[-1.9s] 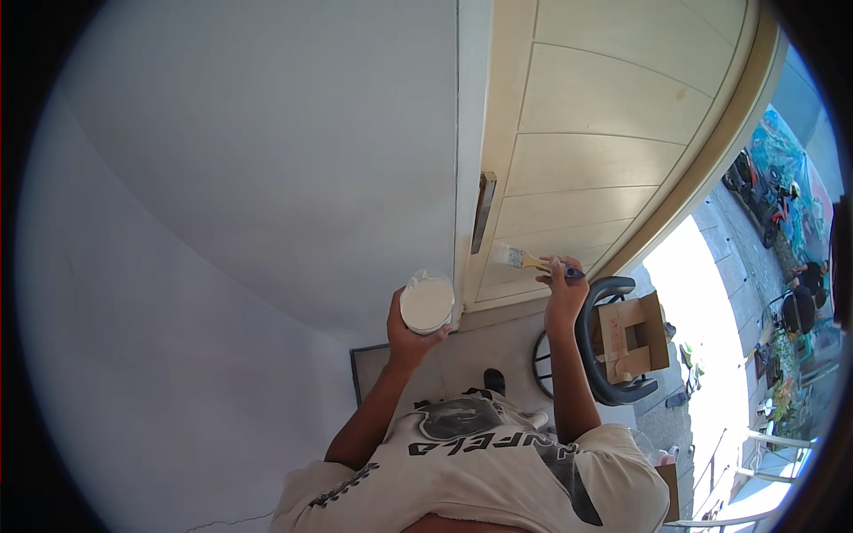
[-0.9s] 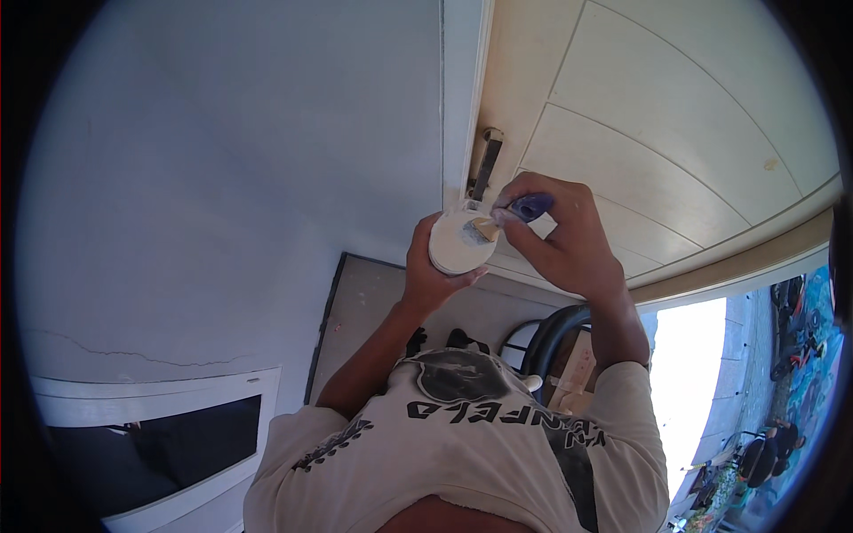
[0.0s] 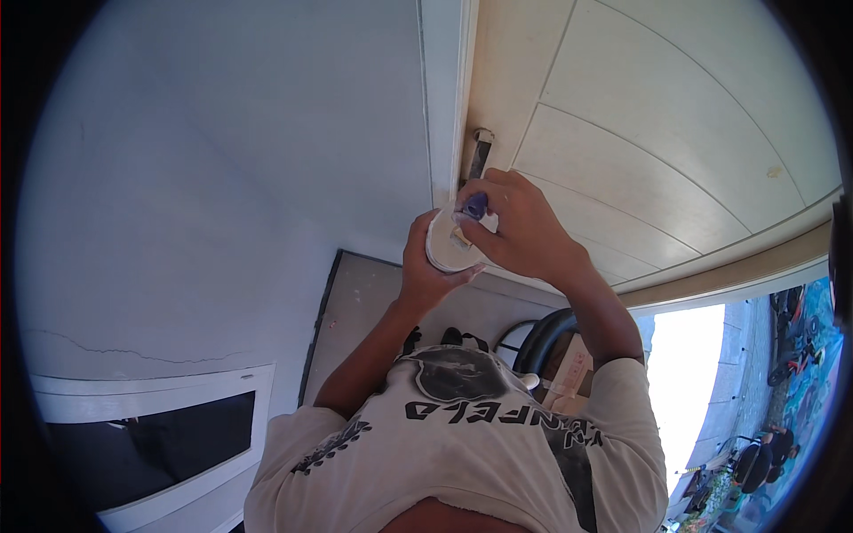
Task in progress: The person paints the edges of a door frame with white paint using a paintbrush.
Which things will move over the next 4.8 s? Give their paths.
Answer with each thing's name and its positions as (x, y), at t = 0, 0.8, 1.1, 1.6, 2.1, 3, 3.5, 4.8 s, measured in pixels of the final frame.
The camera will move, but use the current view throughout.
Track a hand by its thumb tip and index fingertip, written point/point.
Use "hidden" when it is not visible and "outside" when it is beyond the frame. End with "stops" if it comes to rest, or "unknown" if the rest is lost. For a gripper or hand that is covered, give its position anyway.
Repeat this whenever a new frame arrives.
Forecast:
plastic cup of white paint: (448, 243) (465, 234) (471, 231) (474, 231) (476, 228) (478, 229) (478, 233) (468, 236)
paintbrush with blue-tipped handle: (467, 221) (512, 207) (518, 209) (527, 212) (527, 215) (530, 213) stops
left hand: (480, 270)/(444, 214) (489, 263)/(457, 208) (494, 263)/(464, 209) (493, 261)/(469, 214) (495, 257)/(472, 214) (498, 259)/(474, 213) (501, 263)/(475, 216) (487, 264)/(462, 218)
right hand: (468, 223)/(467, 207) (524, 197)/(523, 187) (526, 208)/(529, 195) (536, 207)/(538, 199) (542, 209)/(541, 201) unknown

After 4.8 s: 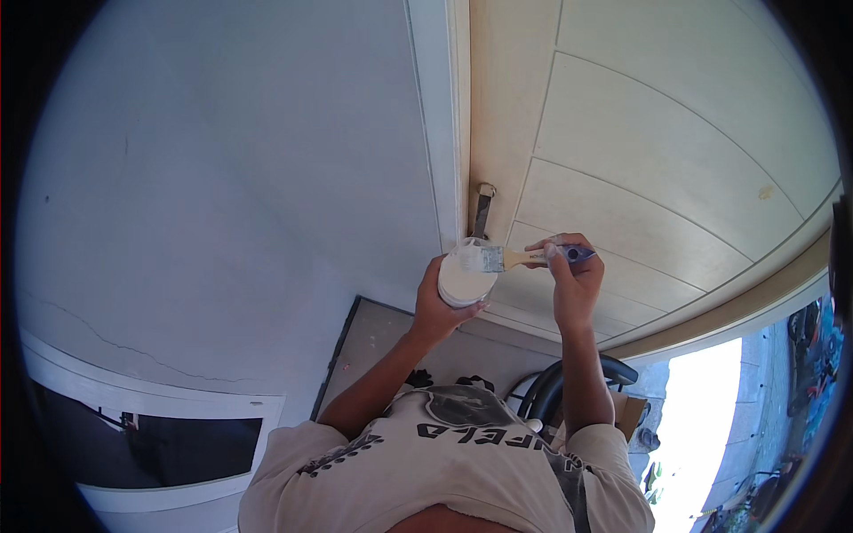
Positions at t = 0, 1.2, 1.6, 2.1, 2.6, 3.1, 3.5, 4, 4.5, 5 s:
plastic cup of white paint: (467, 277) (471, 280) (480, 280) (473, 286) (478, 280) (482, 282) (474, 271) (444, 257) (400, 247) (392, 251)
paintbrush with blue-tipped handle: (522, 257) (495, 267) (515, 256) (493, 270) (521, 257) (521, 263) (519, 252) (488, 239) (445, 227) (451, 229)
left hand: (484, 304)/(461, 261) (495, 309)/(469, 256) (494, 310)/(469, 259) (497, 314)/(471, 260) (492, 306)/(468, 260) (497, 309)/(472, 264) (492, 299)/(465, 257) (461, 285)/(438, 243) (412, 278)/(396, 237) (402, 281)/(389, 238)
right hand: (557, 243)/(553, 239) (495, 265)/(499, 256) (522, 245)/(527, 242) (492, 268)/(498, 258) (540, 245)/(538, 244) (538, 255)/(537, 253) (537, 245)/(536, 243) (506, 230)/(506, 228) (473, 220)/(474, 212) (483, 226)/(477, 221)

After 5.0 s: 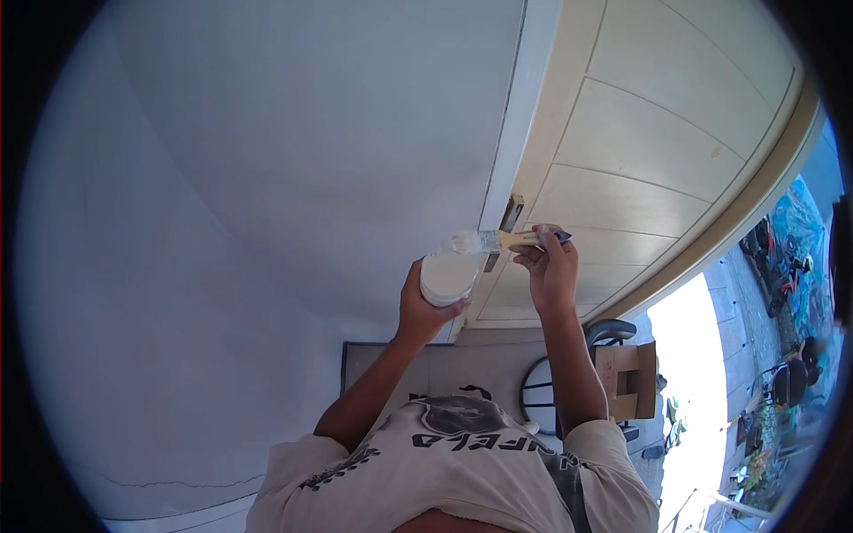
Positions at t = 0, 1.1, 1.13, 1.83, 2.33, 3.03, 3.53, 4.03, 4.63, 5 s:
plastic cup of white paint: (449, 276) (470, 256) (471, 255) (470, 261) (465, 259) (459, 256) (461, 255) stops
paintbrush with blue-tipped handle: (512, 240) hidden hidden hidden hidden hidden hidden outside outside hidden
left hand: (469, 302)/(441, 264) (497, 277)/(460, 248) stops

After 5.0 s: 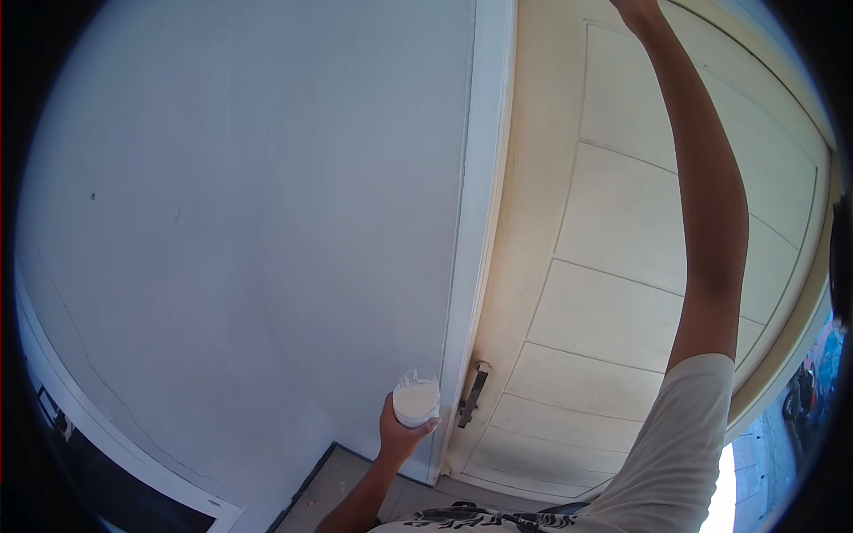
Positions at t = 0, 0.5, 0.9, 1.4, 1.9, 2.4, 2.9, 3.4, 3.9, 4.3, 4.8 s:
paintbrush with blue-tipped handle: (535, 47) (519, 25) (513, 22) (504, 19) (495, 15) (518, 15) (530, 36) (541, 55) (536, 54) (536, 61) (536, 68)
right hand: outside outside outside outside outside (515, 15)/(507, 10) outside (568, 35)/(556, 31) (561, 48)/(550, 41) outside (559, 70)/(550, 64)

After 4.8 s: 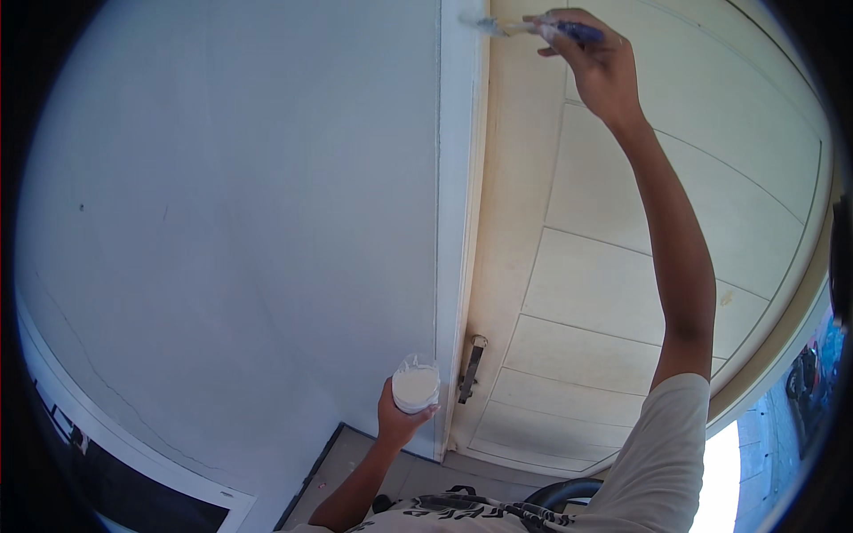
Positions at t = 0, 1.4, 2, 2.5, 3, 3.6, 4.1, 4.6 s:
paintbrush with blue-tipped handle: (525, 28) (449, 358) (421, 381) (413, 385) (426, 374) stops
left hand: (438, 408)/(412, 376) (432, 418)/(410, 377) (432, 425)/(408, 378) (432, 424)/(405, 378) (429, 419)/(403, 380) stops
right hand: (553, 29)/(541, 23) (460, 348)/(459, 341) (419, 380)/(421, 372) (413, 386)/(415, 377) (429, 376)/(432, 367) stops

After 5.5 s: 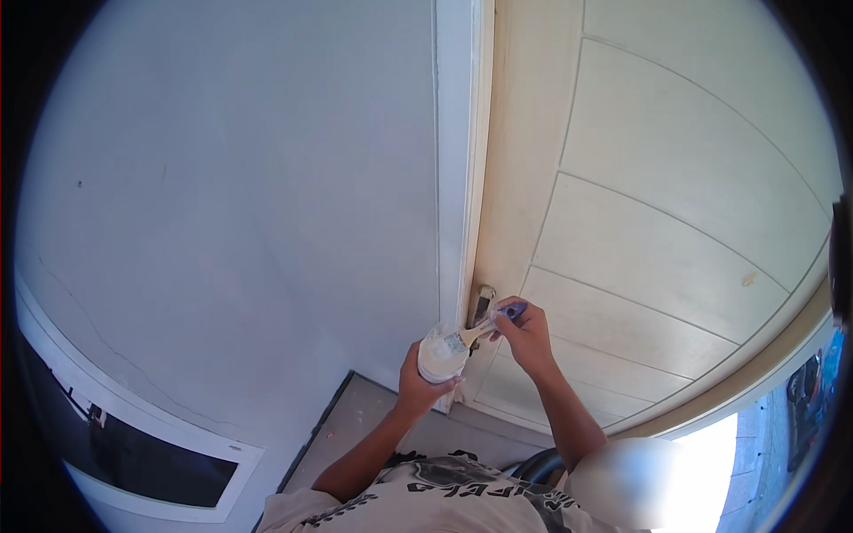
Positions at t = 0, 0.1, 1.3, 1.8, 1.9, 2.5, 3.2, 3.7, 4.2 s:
plastic cup of white paint: (441, 356) (439, 350) hidden (433, 345) stops
paintbrush with blue-tipped handle: (477, 330) (481, 301) hidden outside outside (553, 20) (552, 29) outside hidden
right hand: (495, 314)/(492, 311) (508, 281)/(501, 281) outside outside outside outside outside outside outside

